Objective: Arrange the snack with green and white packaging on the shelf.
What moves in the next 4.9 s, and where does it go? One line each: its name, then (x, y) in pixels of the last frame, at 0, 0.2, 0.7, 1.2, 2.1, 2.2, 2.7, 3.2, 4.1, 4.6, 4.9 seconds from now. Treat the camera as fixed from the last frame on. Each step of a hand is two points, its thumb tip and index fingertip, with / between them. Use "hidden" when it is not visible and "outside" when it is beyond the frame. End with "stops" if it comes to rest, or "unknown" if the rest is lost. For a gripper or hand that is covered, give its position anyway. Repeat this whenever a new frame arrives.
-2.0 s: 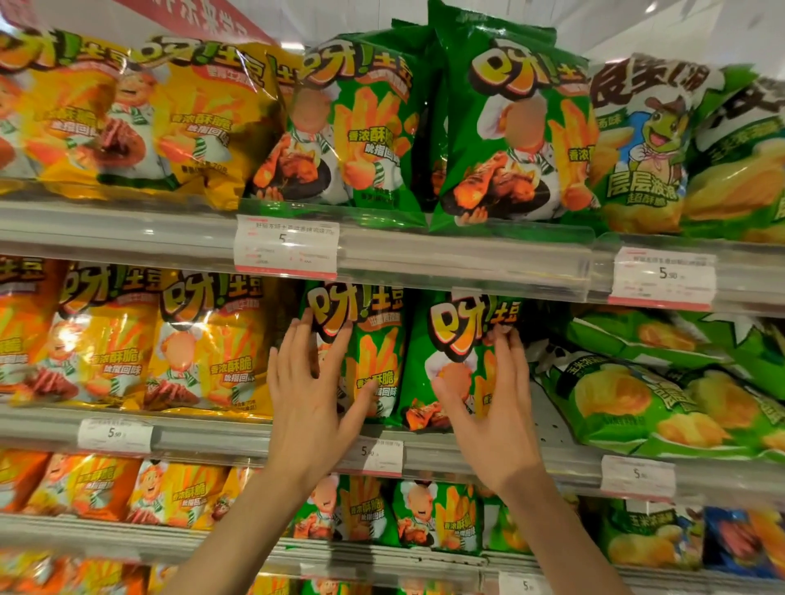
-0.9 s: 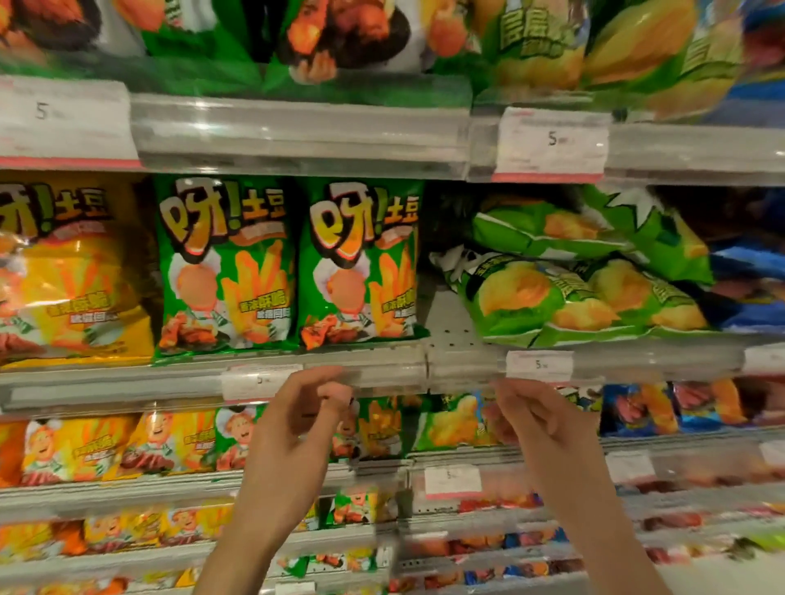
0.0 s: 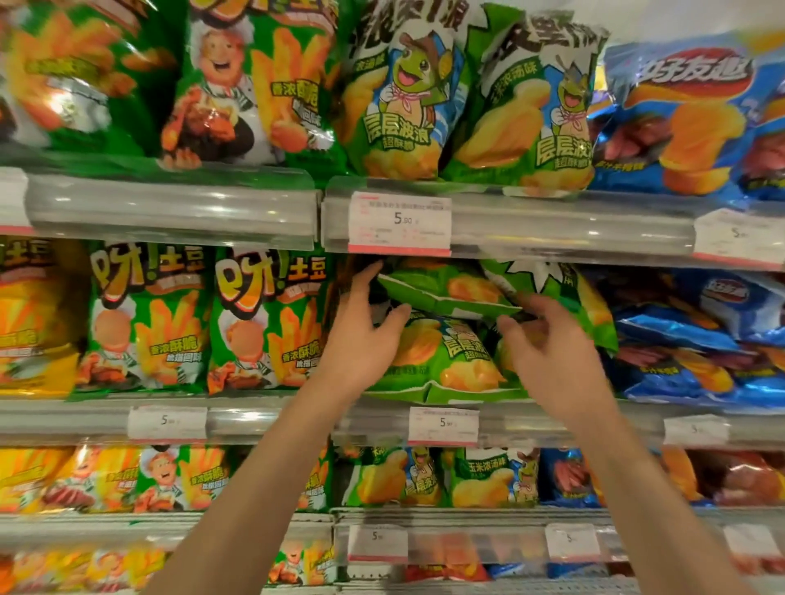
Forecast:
green and white snack bag: (448, 287) (444, 289) (439, 300) (432, 317) (427, 318) (426, 319) (421, 333) (404, 394) (275, 368) stops
green and white snack bag: (435, 358) (435, 358) (435, 358) (435, 358) (435, 358) (435, 358) hidden hidden (411, 339) (407, 312) (403, 309)
green and white snack bag: (558, 294) (558, 294) (558, 294) (542, 296) (543, 306) (551, 304) (565, 298) (568, 305) stops
left hand: (406, 305)/(384, 259) (408, 296)/(397, 264) (390, 275)/(380, 281) (413, 282)/(384, 276) (411, 282)/(372, 272) (408, 281)/(370, 272) (408, 302)/(371, 278) (383, 324)/(364, 312) (239, 317)/(227, 293) stops
right hand: (502, 317)/(514, 294) (482, 305)/(498, 280) (485, 300)/(495, 294) (547, 310)/(573, 286) (532, 319)/(580, 283) (533, 309)/(590, 288) (510, 292)/(516, 308) (449, 363)/(463, 344) (406, 319)/(458, 302) (400, 322)/(460, 306) (415, 316)/(448, 311)

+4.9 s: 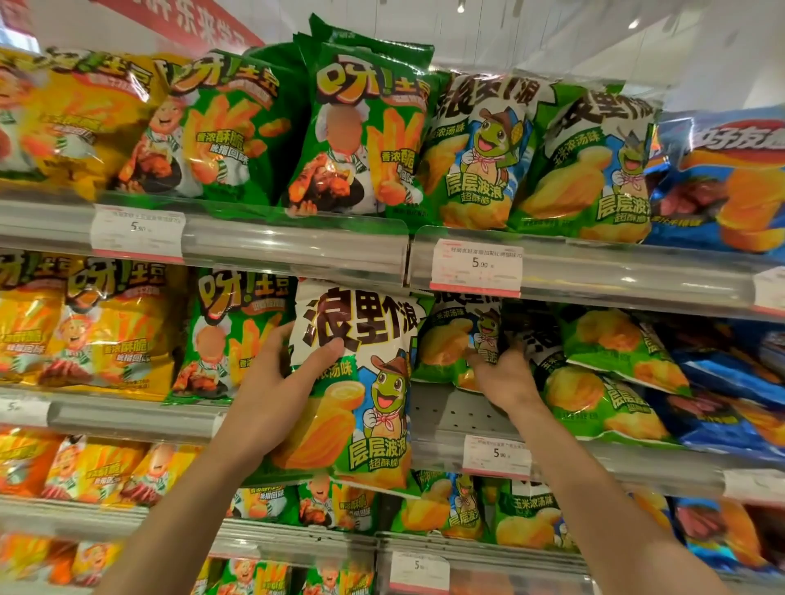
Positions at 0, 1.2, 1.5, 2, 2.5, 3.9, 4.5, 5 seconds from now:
green and white snack bag: (352, 383) (478, 362) (466, 358) stops
green and white snack bag: (619, 346) (619, 346) (619, 346) (619, 346) (619, 346) (618, 346) (612, 368) (607, 399)
left hand: (334, 343)/(311, 318) (442, 350)/(420, 312) (379, 375)/(383, 340) (374, 380)/(377, 346) (386, 408)/(390, 386) (621, 352)/(573, 318) (588, 364)/(574, 342) (628, 341)/(562, 321)
right hand: (467, 348)/(497, 345) (505, 311)/(519, 310) (470, 339)/(526, 303) (451, 369)/(504, 331) (498, 417)/(498, 397) (703, 383)/(700, 351) (700, 360)/(678, 357) (691, 379)/(664, 355)

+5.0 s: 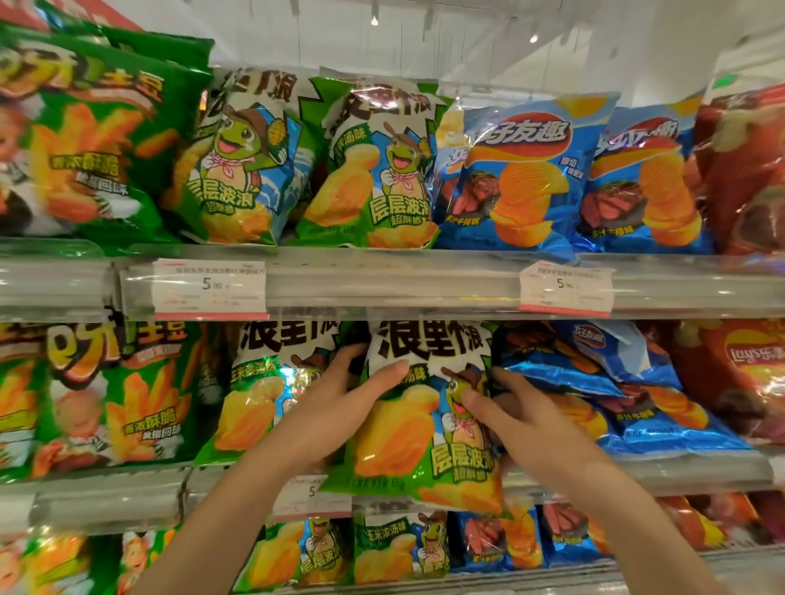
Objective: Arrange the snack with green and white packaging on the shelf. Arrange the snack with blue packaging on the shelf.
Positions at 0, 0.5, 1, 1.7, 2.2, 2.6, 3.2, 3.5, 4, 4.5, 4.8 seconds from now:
green and white snack bag: (423, 415) (337, 424) (277, 415) (273, 419) (322, 420) (400, 378) (389, 382) stops
green and white snack bag: (432, 414) (438, 406) (416, 385) (393, 358) (427, 348) stops
left hand: (403, 355)/(375, 334) (321, 379)/(288, 335) (248, 368)/(212, 334) (246, 371)/(207, 338) (301, 383)/(260, 342) (288, 384)/(261, 351) (301, 394)/(272, 349) (286, 410)/(266, 362) (271, 522)/(276, 492) (457, 488)/(461, 473) (513, 439)/(514, 423)
right hand: (467, 391)/(482, 359) (424, 380)/(436, 364) (389, 379)/(436, 346) (381, 349)/(439, 329) (375, 364)/(388, 352) (416, 325)/(426, 307) (375, 370)/(430, 330) (385, 385)/(433, 343) (438, 532)/(428, 528) (582, 505)/(573, 503) (646, 468)/(635, 466)

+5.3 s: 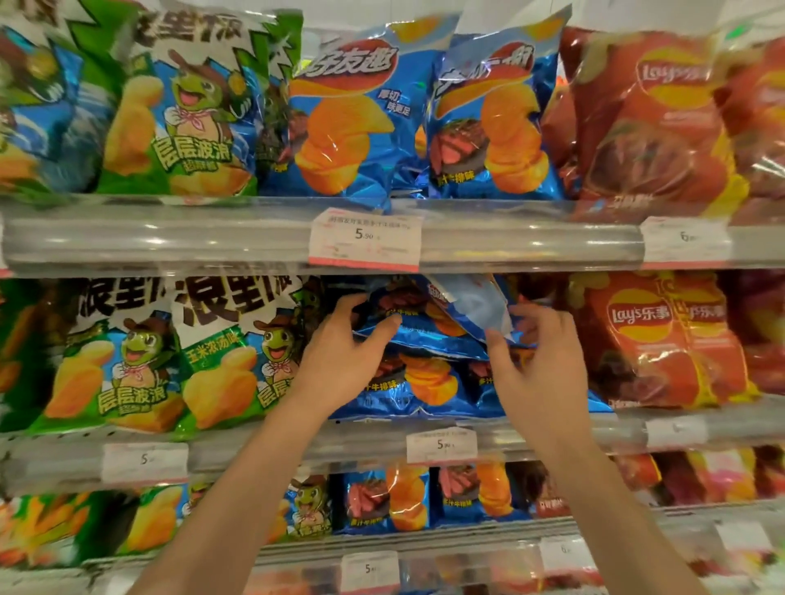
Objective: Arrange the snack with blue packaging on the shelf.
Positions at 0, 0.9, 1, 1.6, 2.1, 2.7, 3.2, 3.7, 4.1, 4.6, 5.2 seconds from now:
blue chip bag: (411, 321) (385, 329) (385, 331) (384, 335) (388, 328) (389, 327) (394, 334) (395, 371) (362, 393) (240, 386) (238, 385)
blue chip bag: (407, 386) (407, 386) (407, 386) (407, 386) (407, 386) (407, 386) (407, 386) (397, 378) (390, 372) (381, 365) (388, 332)
blue chip bag: (472, 307) (444, 310) (444, 310) (457, 316) (495, 315) (523, 316) (530, 318) stops
left hand: (396, 313)/(368, 291) (362, 332)/(347, 309) (361, 332)/(346, 309) (354, 340)/(340, 315) (354, 340)/(340, 316) (356, 338)/(341, 314) (354, 354)/(344, 327) (366, 325)/(336, 309) (333, 348)/(321, 320) (196, 352)/(186, 330) (203, 353)/(184, 333)
right hand: (490, 331)/(513, 309) (466, 335)/(478, 295) (462, 333)/(478, 295) (470, 340)/(486, 291) (490, 336)/(525, 301) (499, 316)/(549, 293) (441, 325)/(456, 313) (413, 339)/(441, 322) (391, 362)/(403, 337) (349, 361)/(411, 342) (377, 336)/(430, 308)

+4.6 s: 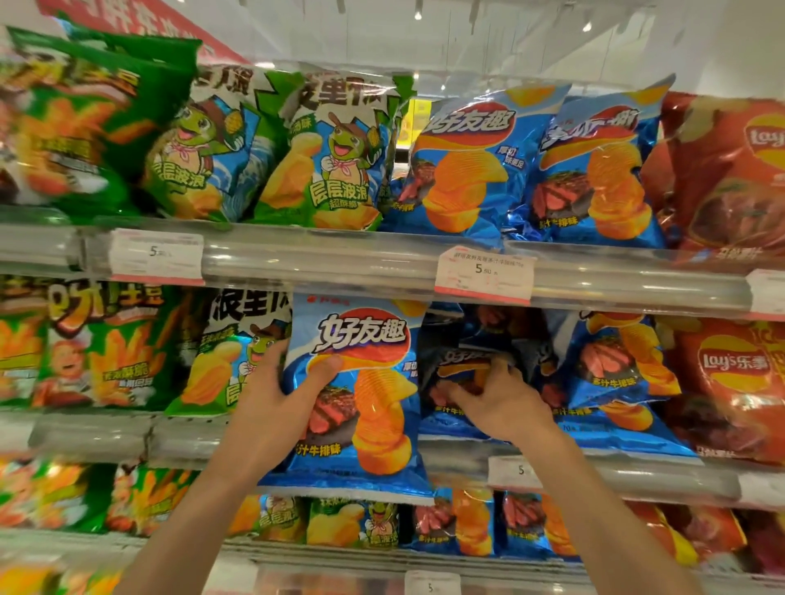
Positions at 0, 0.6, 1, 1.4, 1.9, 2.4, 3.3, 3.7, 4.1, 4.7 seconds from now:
blue chip bag: (356, 393) (354, 391) (354, 392) (413, 395) (464, 370) (454, 371) (461, 368) stops
blue chip bag: (466, 386) (469, 357) (465, 351) (494, 340) hidden hidden hidden hidden hidden hidden
left hand: (334, 358)/(317, 339) (337, 360)/(318, 342) (338, 358)/(321, 337) (391, 364)/(372, 344) (444, 365)/(429, 332) (374, 384)/(376, 348) (417, 467)/(419, 446) (542, 469)/(545, 451) (614, 405)/(586, 381) (602, 378)/(581, 362)
right hand: (438, 380)/(490, 368) (458, 359)/(507, 337) (456, 348)/(495, 343) (474, 367)/(475, 348) (490, 352)/(496, 342) (480, 355)/(510, 334) (577, 483)/(560, 482) (698, 479)/(688, 481) (729, 445)/(718, 449) (708, 381)/(683, 390)

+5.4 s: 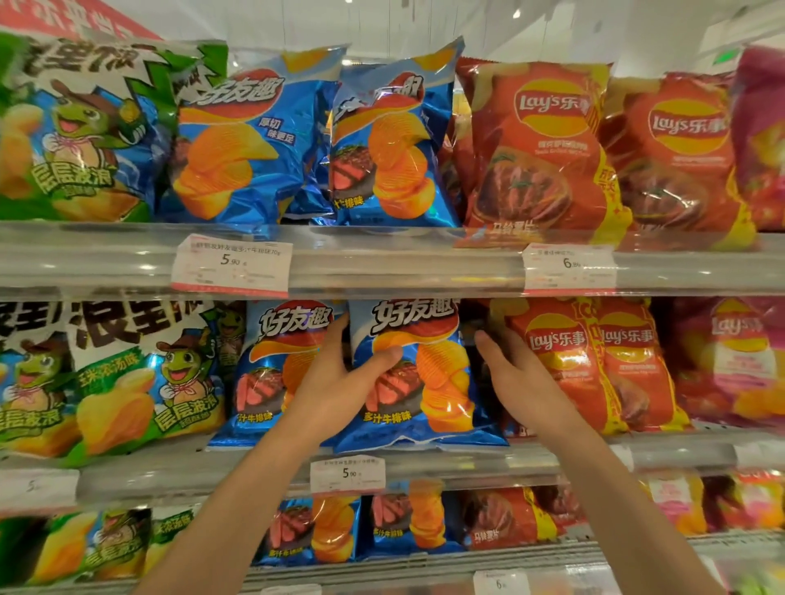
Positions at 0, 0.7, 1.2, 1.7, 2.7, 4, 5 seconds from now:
blue chip bag: (411, 371) (329, 383) (327, 383) (333, 383) (418, 369) (420, 371) (432, 366)
blue chip bag: (485, 429) (427, 365) (423, 350) (424, 353) hidden hidden hidden
left hand: (399, 349)/(372, 318) (314, 364)/(284, 314) (315, 367)/(281, 314) (317, 372)/(284, 319) (407, 360)/(385, 312) (376, 426)/(369, 393) (401, 320)/(383, 311)
right hand: (482, 330)/(483, 315) (420, 349)/(457, 313) (417, 367)/(453, 335) (444, 351)/(459, 328) (440, 359)/(458, 310) (511, 429)/(502, 421) (462, 316)/(462, 325)

